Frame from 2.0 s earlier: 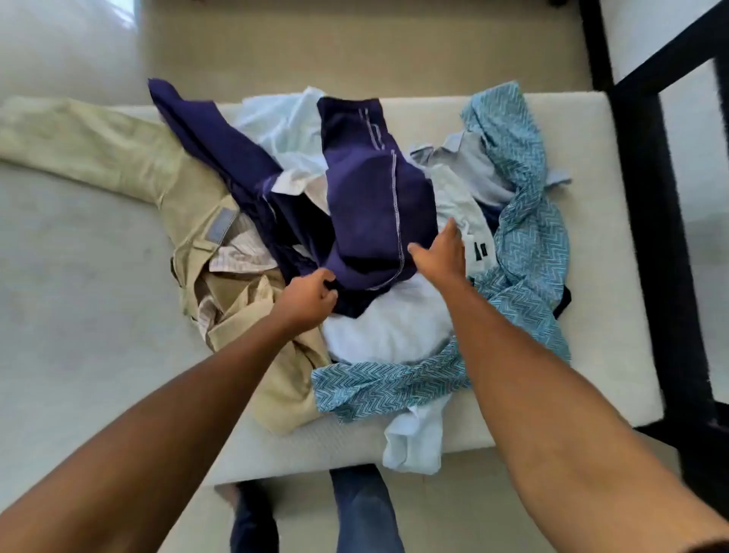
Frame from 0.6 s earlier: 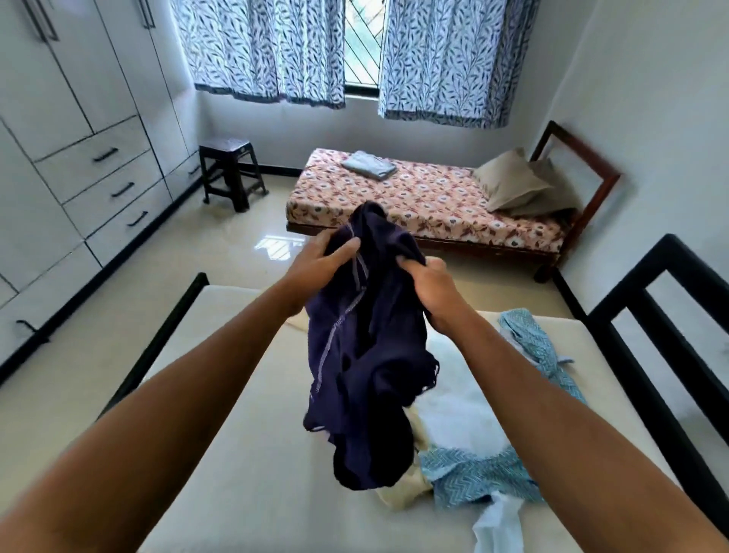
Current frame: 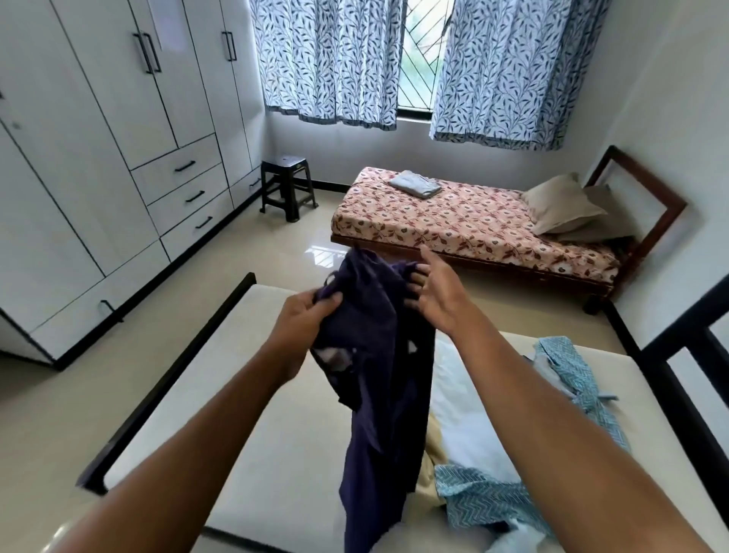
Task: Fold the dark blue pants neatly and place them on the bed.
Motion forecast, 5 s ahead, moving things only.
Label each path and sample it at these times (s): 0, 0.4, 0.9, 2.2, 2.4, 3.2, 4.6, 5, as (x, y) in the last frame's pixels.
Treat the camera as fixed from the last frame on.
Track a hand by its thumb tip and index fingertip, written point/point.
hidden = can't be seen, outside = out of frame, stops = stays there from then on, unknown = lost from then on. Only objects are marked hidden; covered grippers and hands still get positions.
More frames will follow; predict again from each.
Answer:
dark blue pants: (382, 371) (347, 395) (291, 360) (319, 373) (294, 381) (303, 366) (269, 372) (287, 362)
left hand: (342, 303)/(349, 306) (337, 288)/(338, 295) (210, 271)/(208, 259) (321, 269)/(323, 283) (312, 258)/(317, 274) (292, 292)/(285, 241) (239, 251)/(251, 265) (211, 290)/(213, 304)
right hand: (415, 251)/(398, 266) (400, 312)/(392, 312) (322, 284)/(311, 287) (412, 266)/(412, 287) (330, 329)/(340, 360) (333, 247)/(316, 243) (273, 304)/(267, 302) (355, 263)/(347, 276)

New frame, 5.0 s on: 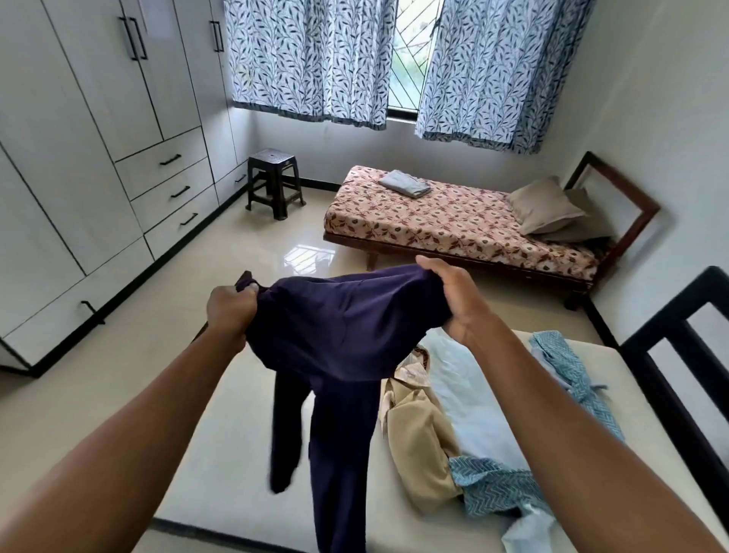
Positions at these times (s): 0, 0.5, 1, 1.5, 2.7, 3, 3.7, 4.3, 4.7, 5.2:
dark blue pants: (342, 359) (393, 371) (339, 401) (373, 399) (317, 416) (325, 395) (411, 403) (403, 409) (380, 409) (364, 407)
left hand: (253, 287)/(255, 302) (359, 293)/(357, 278) (305, 316)/(302, 336) (349, 300)/(344, 315) (331, 285)/(332, 314) (296, 312)/(289, 346) (375, 328)/(371, 320) (412, 321)/(407, 320) (370, 297)/(371, 320) (324, 293)/(321, 322)
right hand: (416, 260)/(407, 273) (404, 265)/(390, 263) (428, 316)/(422, 326) (371, 315)/(391, 309) (344, 349)/(340, 348) (397, 253)/(384, 242) (402, 243)/(402, 238) (399, 299)/(431, 269) (431, 290)/(444, 286) (430, 324)/(431, 312)

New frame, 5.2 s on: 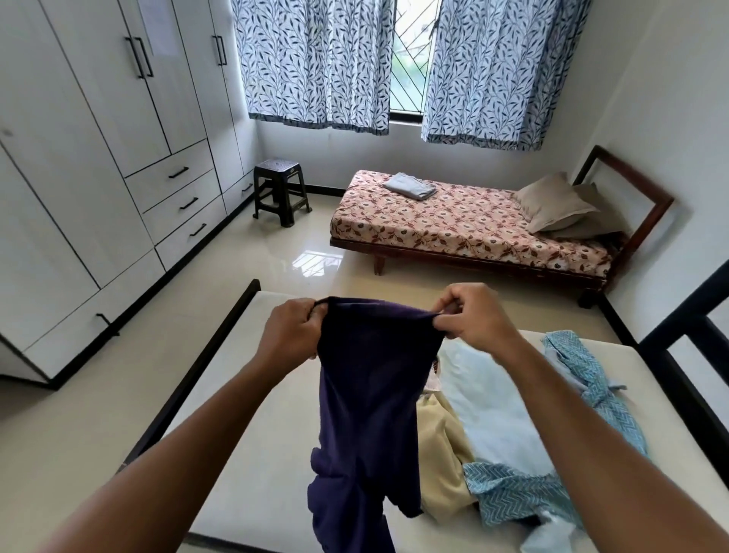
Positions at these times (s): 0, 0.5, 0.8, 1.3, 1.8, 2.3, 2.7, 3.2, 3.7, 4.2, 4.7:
dark blue pants: (368, 416) (370, 418) (350, 429) (364, 438) (373, 450) (370, 391) (369, 407) (368, 408) (361, 424) (364, 437) (362, 446)
left hand: (324, 301)/(322, 330) (368, 311)/(375, 338) (345, 310)/(351, 341) (348, 321)/(336, 358) (333, 308)/(349, 336) (354, 347)/(354, 389) (336, 285)/(337, 278) (351, 294)/(338, 306) (354, 316)/(340, 326) (353, 370)/(339, 381) (339, 339)/(323, 358)
right hand: (433, 329)/(433, 317) (377, 334)/(380, 345) (383, 364)/(381, 377) (394, 393)/(398, 391) (394, 385)/(394, 399) (413, 218)/(400, 217) (404, 289)/(386, 274) (415, 314)/(423, 317) (378, 330)/(385, 340) (379, 307)/(387, 321) (376, 322)/(386, 328)

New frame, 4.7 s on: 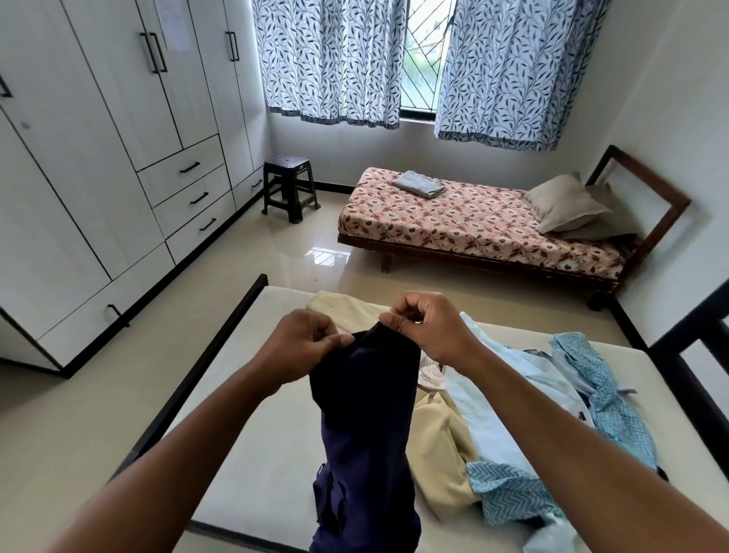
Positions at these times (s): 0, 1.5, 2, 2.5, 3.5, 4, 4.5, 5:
dark blue pants: (367, 439) (369, 428) (371, 454) (369, 406) (353, 391) (348, 372) (359, 327) (360, 353)
left hand: (346, 332)/(330, 350) (352, 320)/(347, 345) (368, 335)/(353, 361) (336, 313)/(336, 339) (333, 304)/(351, 306) (333, 283)/(354, 290) (333, 270)/(348, 284) (367, 304)/(364, 303)
right hand: (384, 315)/(394, 322) (415, 311)/(410, 297) (373, 405)/(371, 419) (396, 271)/(401, 262) (384, 285)/(379, 278) (380, 344)/(376, 350) (405, 219)/(407, 201) (377, 274)/(373, 282)

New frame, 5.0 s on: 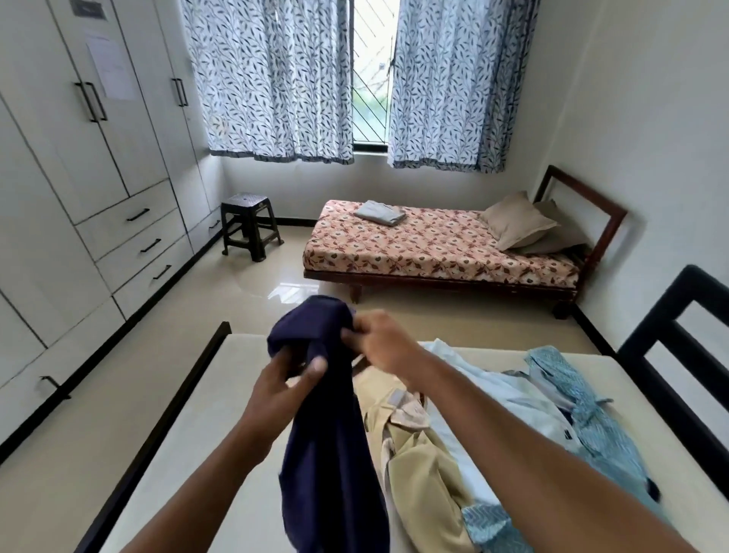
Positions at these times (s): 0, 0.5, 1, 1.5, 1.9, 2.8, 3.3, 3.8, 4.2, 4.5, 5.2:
dark blue pants: (328, 428) (334, 411) (368, 406) (342, 387) (309, 400) (312, 430) (298, 433) (339, 420) (349, 440) (322, 509) (371, 469)
left hand: (331, 371)/(329, 365) (319, 285)/(325, 290) (339, 324)/(335, 315) (317, 350)/(322, 357) (294, 290)/(293, 294) (283, 301)/(279, 302) (307, 314)/(298, 311) (308, 372)/(307, 351) (315, 335)/(325, 352) (356, 340)/(354, 360) (309, 413)/(315, 387)
right hand: (340, 331)/(336, 341) (346, 426)/(344, 413) (374, 293)/(354, 307) (368, 281)/(360, 285) (350, 303)/(343, 317) (352, 389)/(337, 352) (274, 384)/(297, 275) (334, 289)/(339, 283) (413, 318)/(407, 298) (359, 375)/(328, 350) (381, 324)/(362, 323)

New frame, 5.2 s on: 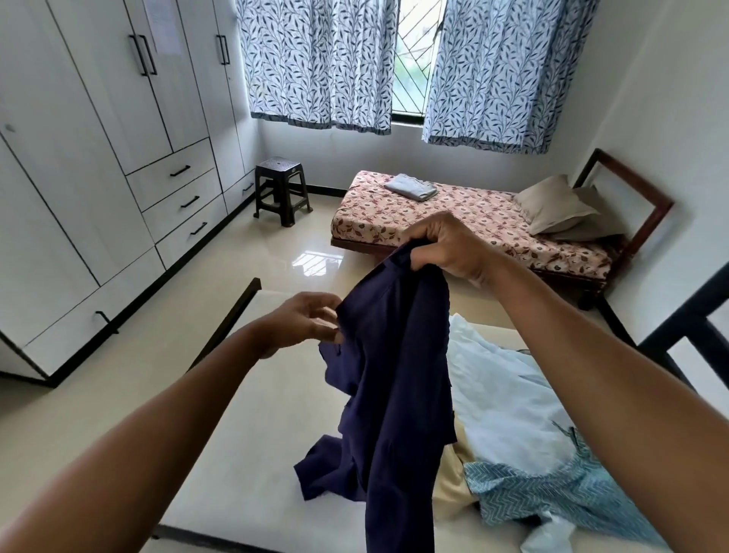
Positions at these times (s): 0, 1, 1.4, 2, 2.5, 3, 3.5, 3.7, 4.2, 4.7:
dark blue pants: (396, 388) (360, 370) (373, 365) (370, 377) (365, 375) (354, 357) (378, 300) (372, 284) (346, 274) (339, 299)
left hand: (346, 339)/(351, 321) (301, 257)/(296, 257) (298, 257)/(298, 263) (235, 292)/(246, 291) (258, 304)/(262, 281) (272, 239)/(258, 235) (256, 182)/(263, 190) (242, 140)/(254, 149) (170, 103)/(195, 110) (252, 160)/(246, 162)
right hand: (417, 267)/(400, 265) (454, 338)/(462, 351) (466, 330)/(476, 325) (484, 314)/(485, 319) (485, 266)/(483, 274) (467, 288)/(476, 274) (502, 149)/(496, 151) (535, 109)/(513, 112) (508, 157)/(497, 141) (414, 161)/(423, 163)

